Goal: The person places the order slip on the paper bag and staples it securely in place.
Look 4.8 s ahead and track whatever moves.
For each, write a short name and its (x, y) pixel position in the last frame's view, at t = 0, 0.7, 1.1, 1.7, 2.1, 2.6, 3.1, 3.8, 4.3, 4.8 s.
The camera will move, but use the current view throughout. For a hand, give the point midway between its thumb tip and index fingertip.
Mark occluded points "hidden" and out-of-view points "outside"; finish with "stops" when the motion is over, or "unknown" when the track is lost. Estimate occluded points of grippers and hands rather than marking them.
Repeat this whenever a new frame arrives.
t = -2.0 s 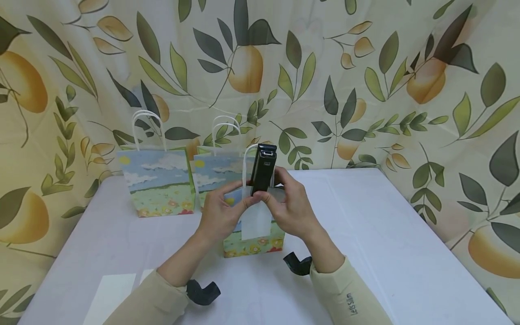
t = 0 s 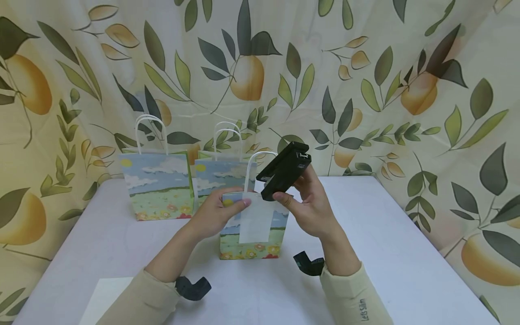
black stapler: (284, 170) (301, 162) (312, 156) (307, 157) (305, 162) (301, 174) (303, 188) (307, 200) (308, 204) (314, 204)
right hand: (286, 176) (300, 170) (312, 161) (315, 159) (315, 160) (311, 171) (312, 185) (317, 195) (317, 196) (324, 196)

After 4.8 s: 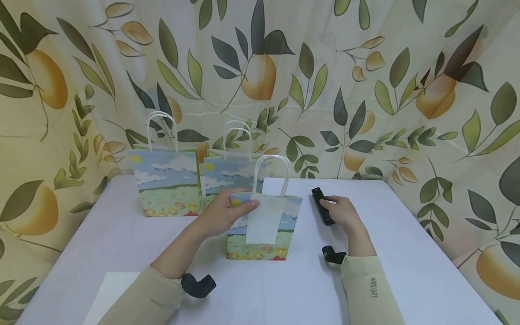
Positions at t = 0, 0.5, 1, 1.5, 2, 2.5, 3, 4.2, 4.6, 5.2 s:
black stapler: (323, 207) (327, 207) (329, 207) (336, 207) stops
landscape-print paper bag: (262, 227) (262, 226) (264, 226) (264, 223) (264, 223) (271, 218) (290, 209) (298, 188) (298, 184) (301, 182)
white order slip: (264, 218) (264, 218) (265, 219) (265, 218) (266, 216) (271, 209) (291, 199) (299, 181) (299, 177) (301, 173)
left hand: (270, 203) (270, 205) (261, 211) (255, 206) (244, 220) (249, 211) (269, 194) (283, 191) (285, 190) (288, 192)
right hand: (332, 199) (342, 202) (344, 197) (320, 182) (303, 212) (308, 206) (326, 195) (330, 174) (327, 171) (339, 166)

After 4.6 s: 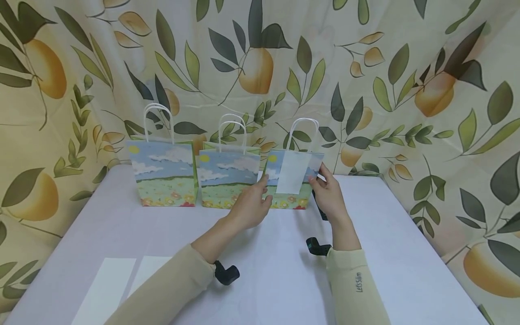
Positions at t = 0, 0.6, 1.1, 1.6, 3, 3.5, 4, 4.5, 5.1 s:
landscape-print paper bag: (228, 180) (228, 180) (228, 180) (228, 180) (234, 196) (240, 210) (243, 214) stops
left hand: (280, 185) (281, 187) (248, 179) (214, 175) (216, 191) (221, 207) (228, 199) (244, 191) (228, 199)
right hand: (322, 167) (333, 162) (316, 164) (278, 178) (273, 185) (278, 188) (279, 192) (272, 189) (270, 197)

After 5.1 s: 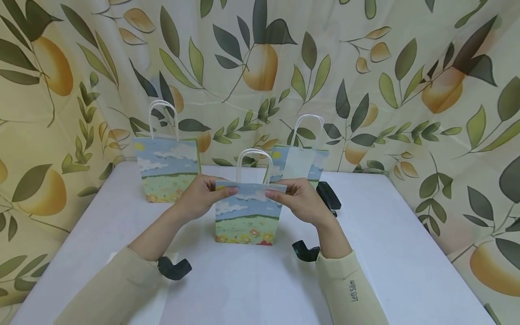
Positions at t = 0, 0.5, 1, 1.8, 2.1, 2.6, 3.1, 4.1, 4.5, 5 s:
white order slip: (151, 300) (151, 300) (151, 300) (151, 300) (151, 300) (158, 287) (158, 287) (181, 264) (200, 247) (218, 223)
left hand: (232, 196) (233, 198) (229, 202) (183, 246) (171, 257) (168, 261) (167, 261) (183, 240) (198, 225) (215, 208)

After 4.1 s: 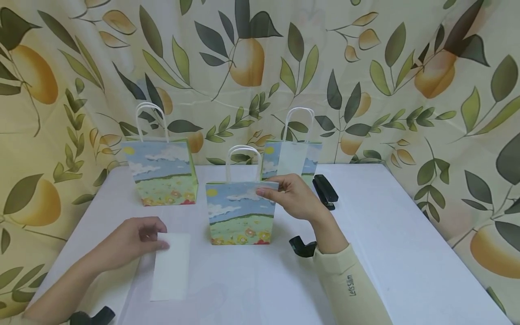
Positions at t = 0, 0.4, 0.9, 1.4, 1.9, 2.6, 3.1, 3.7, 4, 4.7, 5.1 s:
white order slip: (171, 266) (189, 249) (206, 223) (217, 213) (228, 209) (240, 206) stops
left hand: (177, 242) (191, 226) (208, 208) (218, 195) (231, 190) (245, 188) (246, 190) (247, 194) (248, 193) (245, 198) (237, 200)
right hand: (265, 192) (265, 191) (265, 192) (266, 191) (266, 191) (266, 191) (265, 190) (265, 190) (266, 191) (266, 193) (290, 178)

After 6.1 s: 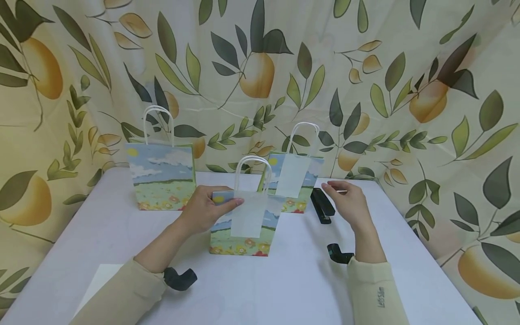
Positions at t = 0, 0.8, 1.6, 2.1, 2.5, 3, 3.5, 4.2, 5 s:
black stapler: (323, 205) (322, 205) (319, 205) (319, 206) (324, 197) (333, 180) (335, 172) (332, 168) (313, 169)
right hand: (334, 183) (339, 200) (331, 203) (332, 202) (336, 195) (343, 181) (343, 172) (336, 171) (316, 176)

